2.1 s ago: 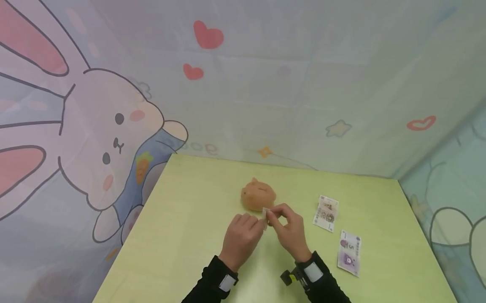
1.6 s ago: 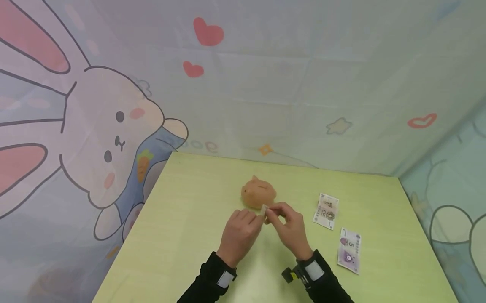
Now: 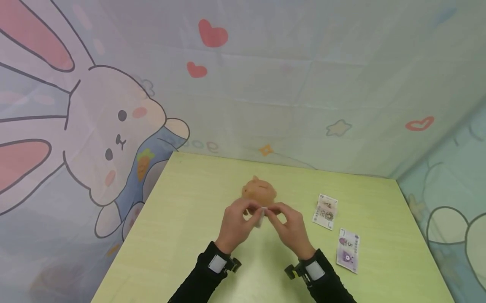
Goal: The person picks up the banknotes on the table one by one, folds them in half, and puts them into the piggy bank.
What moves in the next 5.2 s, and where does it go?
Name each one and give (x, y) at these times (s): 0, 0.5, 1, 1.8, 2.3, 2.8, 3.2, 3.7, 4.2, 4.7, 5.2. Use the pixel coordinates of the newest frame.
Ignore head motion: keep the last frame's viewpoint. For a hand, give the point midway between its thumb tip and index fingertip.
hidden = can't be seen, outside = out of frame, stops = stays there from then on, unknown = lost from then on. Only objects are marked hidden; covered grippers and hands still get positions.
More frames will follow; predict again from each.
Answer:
pale folded banknote: (260, 216) (260, 215) (260, 215) (262, 213) (264, 214) (269, 193) (266, 184) (266, 181) (264, 181) hidden hidden
left hand: (267, 205) (266, 207) (266, 209) (262, 215) (264, 214) (262, 197) (263, 184) (265, 183) (266, 189) stops
right hand: (270, 207) (271, 207) (271, 207) (272, 206) (271, 209) (276, 187) (272, 178) (271, 176) (269, 178) (268, 184) (267, 188)

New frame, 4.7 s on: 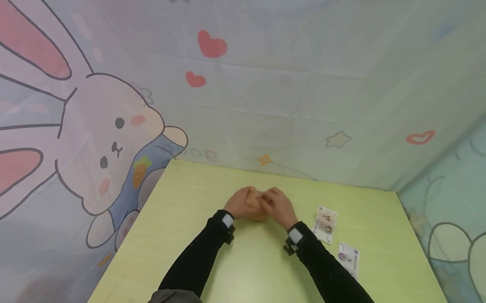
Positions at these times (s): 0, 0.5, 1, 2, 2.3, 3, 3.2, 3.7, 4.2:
white and brown banknote: (324, 225) (324, 225) (324, 225) (324, 225) (324, 225) (326, 228) (325, 228) (326, 231) (312, 222)
left hand: (266, 197) (266, 197) (267, 197) (262, 193) (260, 199) (255, 226) (256, 228) (259, 231) (265, 233)
right hand: (265, 194) (264, 199) (268, 198) (309, 196) (317, 203) (323, 205) (322, 206) (322, 208) (317, 204)

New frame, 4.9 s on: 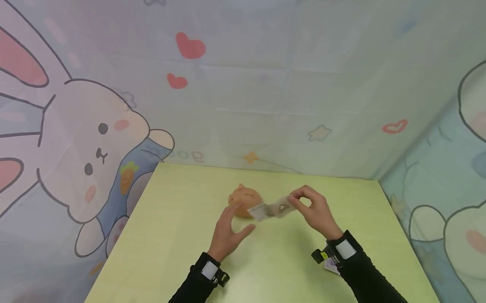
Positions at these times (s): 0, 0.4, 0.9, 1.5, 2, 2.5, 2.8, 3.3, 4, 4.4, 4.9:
white and brown banknote: hidden (268, 209) (266, 208) (265, 211) (265, 212) (266, 211) (262, 208) (261, 208) (262, 207) (263, 211) (262, 223)

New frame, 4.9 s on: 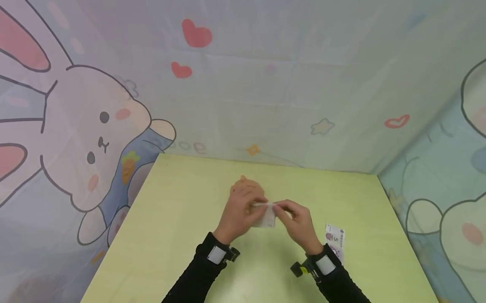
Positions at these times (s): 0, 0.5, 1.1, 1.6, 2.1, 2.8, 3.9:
left hand: (271, 199) (268, 201) (266, 202) (262, 203) (260, 202) (256, 203) (258, 214)

